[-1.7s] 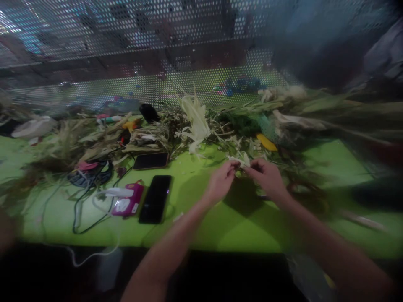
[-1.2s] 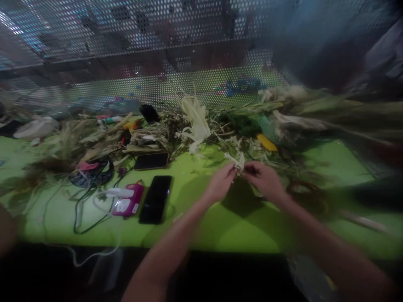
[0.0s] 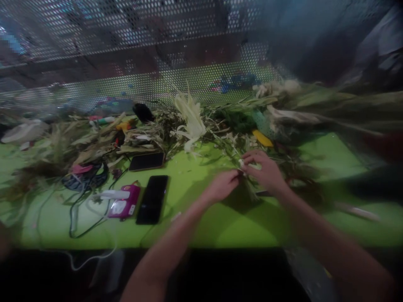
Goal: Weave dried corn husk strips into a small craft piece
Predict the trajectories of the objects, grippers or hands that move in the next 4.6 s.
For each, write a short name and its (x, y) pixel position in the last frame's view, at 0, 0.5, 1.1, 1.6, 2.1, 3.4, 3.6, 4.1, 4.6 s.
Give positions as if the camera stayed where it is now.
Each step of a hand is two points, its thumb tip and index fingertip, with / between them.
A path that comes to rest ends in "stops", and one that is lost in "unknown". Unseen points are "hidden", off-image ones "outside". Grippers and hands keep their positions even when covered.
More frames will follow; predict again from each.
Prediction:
small woven corn husk piece: (242, 170) (238, 164) (237, 167) (239, 165) (235, 167) (236, 163) (236, 163) (241, 168) (240, 167)
left hand: (240, 179)/(246, 182) (235, 167)/(236, 166) (234, 172)/(237, 173) (235, 170)/(236, 165) (227, 168)/(235, 169) (231, 165)/(235, 169) (231, 164)/(234, 169) (239, 171)/(241, 173) (237, 176)/(242, 175)
right hand: (241, 166)/(244, 168) (245, 164)/(246, 162) (240, 168)/(240, 167) (237, 170)/(240, 166) (238, 172)/(241, 175) (243, 166)/(242, 168) (242, 166)/(243, 169) (242, 162)/(247, 166) (244, 164)/(242, 158)

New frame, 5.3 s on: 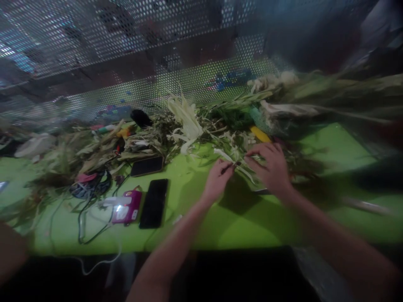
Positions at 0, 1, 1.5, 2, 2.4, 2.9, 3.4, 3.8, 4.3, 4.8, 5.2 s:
left hand: (233, 167)/(237, 168) (233, 169)/(237, 166) (230, 166)/(233, 168) (231, 167)/(234, 171) (240, 173)/(241, 175) (237, 180)/(241, 181) (236, 167)/(238, 174) (232, 165)/(235, 170) (233, 166)/(234, 169) (233, 166)/(234, 169) (232, 164)/(231, 168)
right hand: (247, 158)/(246, 156) (239, 167)/(237, 166) (239, 167)/(238, 168) (236, 166)/(237, 169) (239, 161)/(246, 166) (236, 168)/(238, 168) (242, 158)/(249, 167) (238, 162)/(242, 168) (236, 168)/(238, 168) (236, 166)/(239, 167) (240, 164)/(241, 166)

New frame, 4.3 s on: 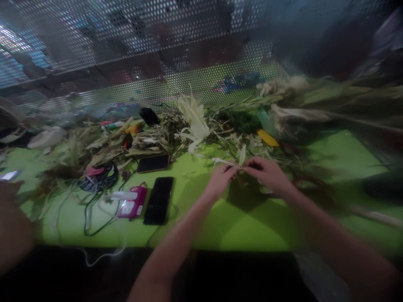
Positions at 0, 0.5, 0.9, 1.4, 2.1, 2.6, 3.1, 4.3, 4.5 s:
left hand: (239, 167)/(240, 171) (240, 167)/(240, 171) (238, 166)/(237, 169) (237, 165)/(234, 167) (241, 171)/(242, 171) (236, 169)/(235, 169) (235, 176)/(240, 175) (238, 175)/(240, 175) (237, 179)/(238, 179)
right hand: (243, 169)/(244, 170) (243, 168)/(245, 169) (246, 166)/(248, 168) (239, 177)/(232, 179) (246, 166)/(248, 167) (244, 173)/(241, 165) (243, 175)/(241, 174) (244, 172)/(240, 171) (242, 176)/(237, 177)

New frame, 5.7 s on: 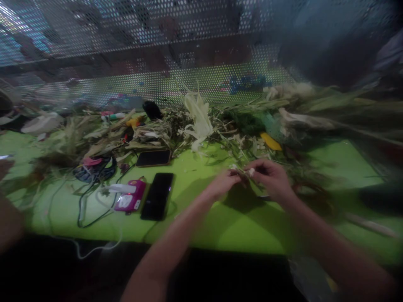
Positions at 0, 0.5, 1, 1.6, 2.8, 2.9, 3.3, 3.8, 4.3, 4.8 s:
left hand: (244, 179)/(245, 181) (243, 179)/(240, 173) (243, 173)/(242, 171) (242, 173)/(240, 171) (242, 173)/(244, 171) (242, 172)/(244, 171) stops

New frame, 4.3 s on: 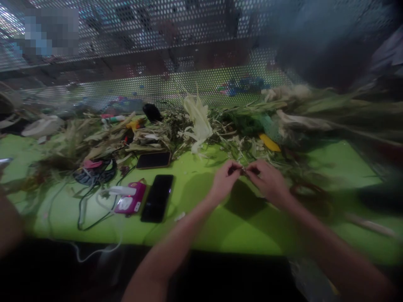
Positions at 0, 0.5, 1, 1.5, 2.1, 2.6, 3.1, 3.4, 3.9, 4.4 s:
left hand: (241, 171)/(241, 171) (242, 170)/(241, 171) (239, 171)/(240, 171) (241, 174)/(239, 172) (242, 170)/(239, 166) (245, 176)/(245, 171) (244, 179)/(246, 172) (246, 179)/(248, 171) (241, 175)/(242, 172) (237, 171)/(237, 173)
right hand: (249, 172)/(247, 172) (248, 170)/(248, 171) (248, 171)/(247, 171) (245, 175)/(244, 175) (253, 167)/(254, 169) (257, 162)/(260, 166) (249, 168)/(252, 171) (255, 163)/(255, 161) (249, 169)/(250, 171) (251, 167)/(253, 170)

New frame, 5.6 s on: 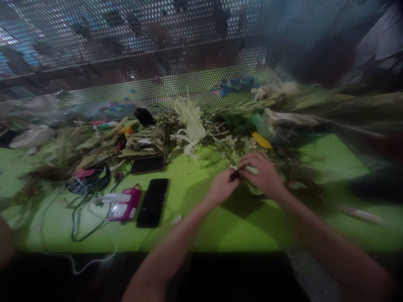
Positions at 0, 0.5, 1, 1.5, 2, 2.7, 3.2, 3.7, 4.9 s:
left hand: (238, 179)/(240, 179) (237, 175)/(235, 178) (240, 177)/(238, 179) (239, 175)/(235, 177) (236, 170)/(236, 169) (243, 175)/(243, 177) (238, 176)/(240, 176) (242, 179)/(244, 178) (233, 164)/(231, 165)

